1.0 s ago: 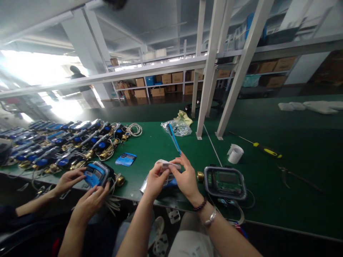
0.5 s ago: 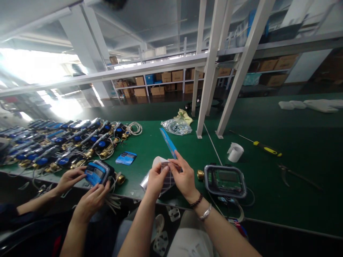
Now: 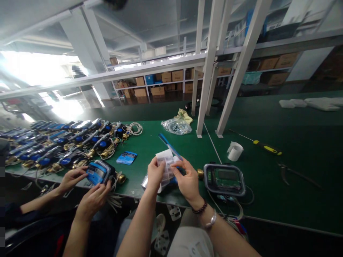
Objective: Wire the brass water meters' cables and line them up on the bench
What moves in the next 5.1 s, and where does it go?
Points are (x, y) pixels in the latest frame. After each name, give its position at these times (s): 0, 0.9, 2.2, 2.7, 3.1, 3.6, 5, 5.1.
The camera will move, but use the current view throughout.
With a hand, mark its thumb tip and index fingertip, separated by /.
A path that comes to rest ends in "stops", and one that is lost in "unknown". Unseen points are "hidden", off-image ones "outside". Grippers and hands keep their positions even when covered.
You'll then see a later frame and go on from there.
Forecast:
blue meter faceplate: (170, 147) (209, 182) (211, 193) (212, 193) (213, 191) (257, 185) (225, 182) (225, 181)
roll of silver labels: (162, 166) (155, 170) stops
left hand: (166, 163)/(164, 157) (184, 183)/(167, 161) (187, 192)/(174, 166) (187, 186)/(182, 172) (194, 190)/(194, 192) (208, 189)/(201, 168) (214, 194)/(211, 170) (213, 194)/(212, 169)
right hand: (174, 166)/(173, 163) (240, 167)/(219, 153) (256, 170)/(214, 156) (258, 178)/(215, 158) (231, 198)/(223, 185) (282, 200)/(287, 193) (244, 190)/(243, 183) (244, 190)/(242, 182)

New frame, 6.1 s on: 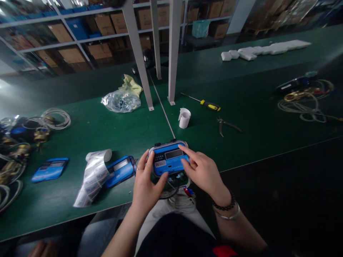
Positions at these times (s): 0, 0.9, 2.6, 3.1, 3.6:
blue meter faceplate: (170, 159) (168, 153) (107, 240) outside outside
brass water meter with grey housing and cable: (169, 161) (168, 160) outside outside outside
left hand: (163, 173)/(153, 152) (162, 152)/(151, 142) outside outside outside
right hand: (185, 159)/(180, 147) (174, 151)/(178, 139) (106, 209)/(106, 179) (97, 193)/(113, 161) (209, 201)/(206, 191)

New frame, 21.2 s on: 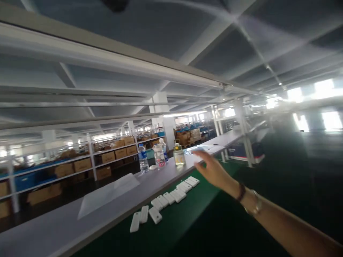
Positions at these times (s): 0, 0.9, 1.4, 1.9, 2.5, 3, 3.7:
yellow and black screwdriver: hidden hidden hidden hidden (162, 234) (148, 185) (156, 184)

